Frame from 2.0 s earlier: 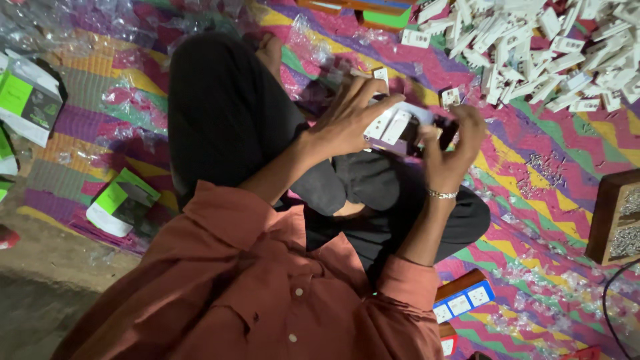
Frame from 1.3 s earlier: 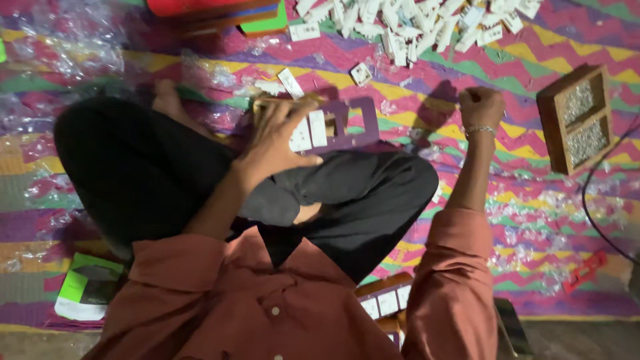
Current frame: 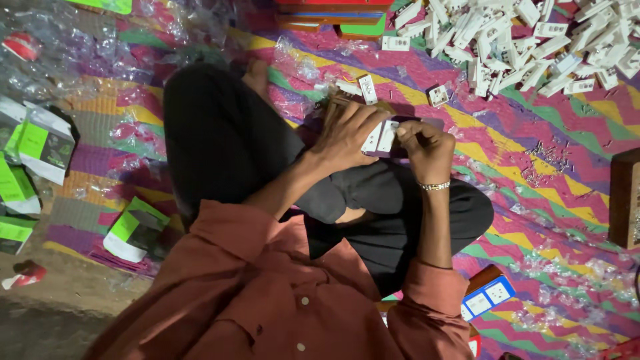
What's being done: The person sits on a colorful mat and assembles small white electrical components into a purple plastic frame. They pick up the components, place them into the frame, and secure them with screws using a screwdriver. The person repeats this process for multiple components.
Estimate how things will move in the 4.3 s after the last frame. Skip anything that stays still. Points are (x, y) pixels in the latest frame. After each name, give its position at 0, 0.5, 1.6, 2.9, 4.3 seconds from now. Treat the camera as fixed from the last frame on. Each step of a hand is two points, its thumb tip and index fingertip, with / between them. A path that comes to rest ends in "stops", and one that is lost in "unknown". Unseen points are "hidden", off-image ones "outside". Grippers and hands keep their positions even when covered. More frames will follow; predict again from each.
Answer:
purple plastic frame: (394, 137) (391, 140) (400, 99) (367, 73) (386, 93)
white switch module: (388, 136) (385, 140) (383, 106) (363, 86) (379, 106)
left hand: (374, 155)/(387, 113) (373, 155)/(386, 116) (381, 134)/(376, 89) (348, 99)/(368, 95) (366, 113)/(380, 118)
right hand: (400, 128)/(401, 129) (392, 129)/(399, 127) (506, 129)/(505, 123) (518, 165)/(528, 160) (393, 112)/(392, 111)

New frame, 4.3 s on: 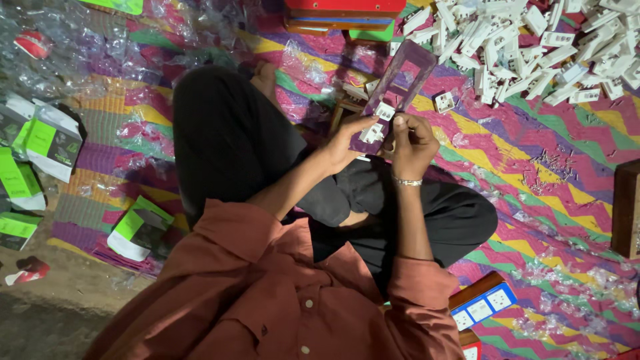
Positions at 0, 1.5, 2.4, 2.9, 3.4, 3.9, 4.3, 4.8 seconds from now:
purple plastic frame: (392, 98) (386, 91) (375, 91) (392, 108) (402, 125) (398, 121) (392, 121) (387, 68)
white switch module: (385, 111) (380, 103) (369, 103) (379, 115) (387, 128) (386, 121) (384, 119) (384, 115)
left hand: (372, 118)/(386, 123) (361, 106)/(383, 109) (350, 110)/(371, 109) (371, 136)/(383, 103) (373, 149)/(397, 122) (373, 147)/(400, 118) (372, 143)/(399, 122) (361, 107)/(361, 88)
right hand: (399, 117)/(398, 116) (399, 134)/(404, 108) (387, 136)/(388, 104) (522, 156)/(527, 149) (527, 166)/(533, 171) (393, 146)/(397, 139) (384, 152)/(388, 141) (536, 166)/(545, 162)

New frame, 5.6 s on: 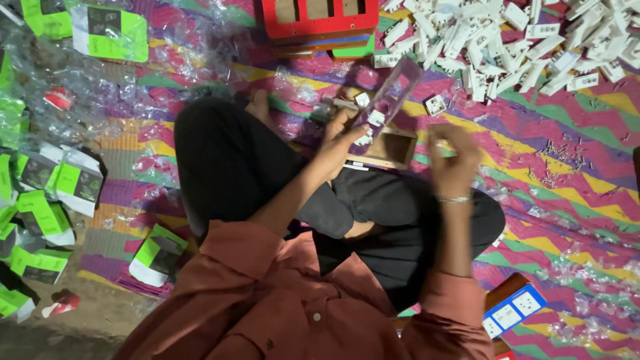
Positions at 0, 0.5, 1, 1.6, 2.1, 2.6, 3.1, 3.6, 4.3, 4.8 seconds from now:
purple plastic frame: (385, 103) (389, 109) (393, 116) (386, 106) (390, 114) (391, 110) (391, 112) (390, 113) (394, 117) (395, 122)
left hand: (366, 130)/(366, 121) (374, 137)/(373, 130) (376, 138)/(376, 128) (373, 130)/(372, 120) (371, 133)/(373, 119) (372, 130)/(372, 125) (377, 137)/(378, 128) (376, 137)/(378, 128) (376, 139)/(376, 124) (375, 142)/(377, 129)
right hand: (432, 136)/(434, 131) (379, 131)/(382, 126) (382, 133)/(387, 128) (422, 123)/(419, 122) (416, 120)/(412, 122) (397, 128)/(399, 128) (387, 130)/(391, 129) (384, 133)/(389, 129) (392, 125)/(395, 125) (400, 124)/(406, 119)

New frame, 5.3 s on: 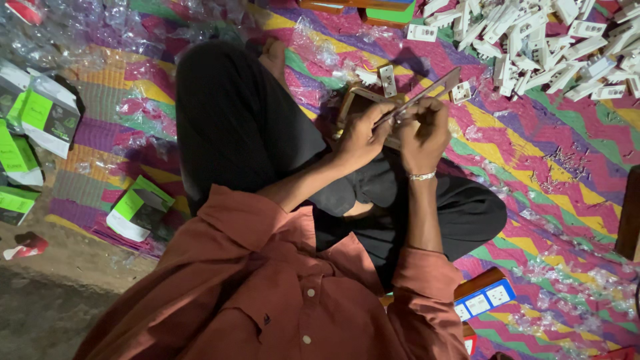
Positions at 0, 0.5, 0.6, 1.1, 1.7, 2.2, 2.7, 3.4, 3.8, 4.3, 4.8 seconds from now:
purple plastic frame: (414, 100) (414, 98) (412, 95) (414, 105) (400, 107) (401, 119) (398, 132) (406, 135) (422, 117) (417, 116) (415, 128)
white switch module: hidden hidden hidden hidden (384, 109) (384, 117) hidden hidden (406, 118) (401, 116) (404, 128)
white switch module: hidden hidden hidden hidden (500, 72) (459, 109) (390, 148) (403, 135) (422, 118) (415, 117) (417, 129)
left hand: (389, 123)/(395, 107) (388, 120)/(395, 106) (387, 119)/(395, 107) (391, 128)/(401, 113) (377, 135)/(392, 76) (368, 123)/(403, 90) (370, 135)/(410, 113) (369, 132)/(419, 103) (385, 143)/(406, 118) (387, 141)/(406, 96) (386, 152)/(413, 115)
right hand: (410, 115)/(420, 105) (403, 113)/(413, 106) (402, 111)/(411, 102) (414, 109)/(423, 104) (490, 74)/(513, 61) (466, 122)/(470, 108) (403, 156)/(394, 141) (416, 123)/(418, 124) (519, 116)/(505, 111) (551, 154)/(572, 151) (545, 149)/(552, 153)

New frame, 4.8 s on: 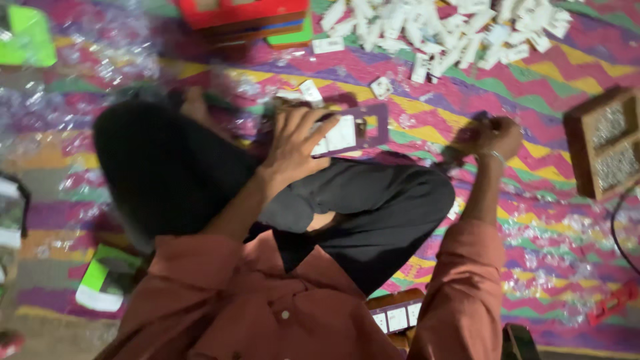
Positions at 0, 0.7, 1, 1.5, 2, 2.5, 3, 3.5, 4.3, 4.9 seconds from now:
purple plastic frame: (345, 131) (351, 135) (351, 135) (348, 134) (332, 100) (309, 92) (324, 93) (327, 101) stops
white switch module: (335, 134) (340, 138) (339, 140) (337, 140) (320, 115) (308, 107) (322, 107) (325, 115) stops
white switch module: (347, 131) (352, 133) (350, 137) (347, 136) (329, 104) (312, 94) (327, 94) (330, 102) stops
left hand: (327, 159)/(337, 121) (331, 161)/(344, 122) (329, 165)/(342, 124) (331, 161)/(341, 122) (320, 143)/(318, 94) (292, 127)/(317, 114) (304, 123)/(329, 112) (308, 126)/(338, 116) (310, 127)/(337, 122) (308, 124)/(336, 121)
right hand: (484, 117)/(491, 118) (476, 102)/(470, 103) (361, 126)/(364, 122) (349, 136)/(345, 124) (477, 110)/(481, 106) (486, 120)/(488, 121) (490, 105)/(490, 107) (350, 107)/(348, 108) (349, 109)/(346, 109) (340, 113)/(343, 105)

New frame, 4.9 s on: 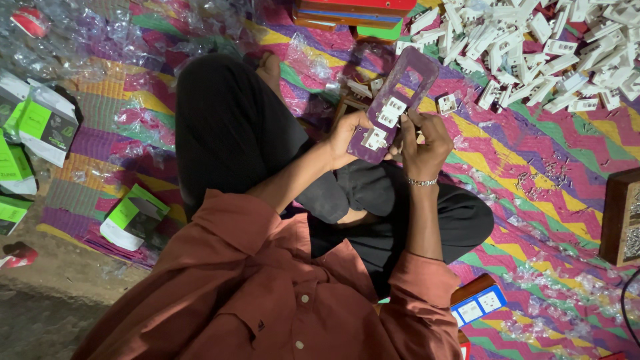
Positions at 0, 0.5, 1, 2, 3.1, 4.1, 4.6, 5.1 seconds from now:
purple plastic frame: (393, 105) (393, 107) (394, 110) (387, 100) (390, 103) (400, 119) (403, 117) (405, 119)
white switch module: (395, 106) (395, 109) (395, 112) (387, 99) (389, 104) (398, 118) (402, 118) (403, 120)
left hand: (369, 121)/(395, 125) (369, 124)/(393, 129) (369, 126)/(391, 130) (364, 114)/(394, 119) (359, 117)/(386, 119) (376, 141)/(397, 125) (379, 145)/(395, 127) (378, 147)/(396, 129)
right hand: (405, 118)/(410, 112) (406, 121)/(411, 114) (406, 122)/(412, 118) (422, 124)/(424, 95) (421, 131)/(408, 100) (528, 179)/(533, 178) (544, 173)/(548, 167) (409, 145)/(412, 142)

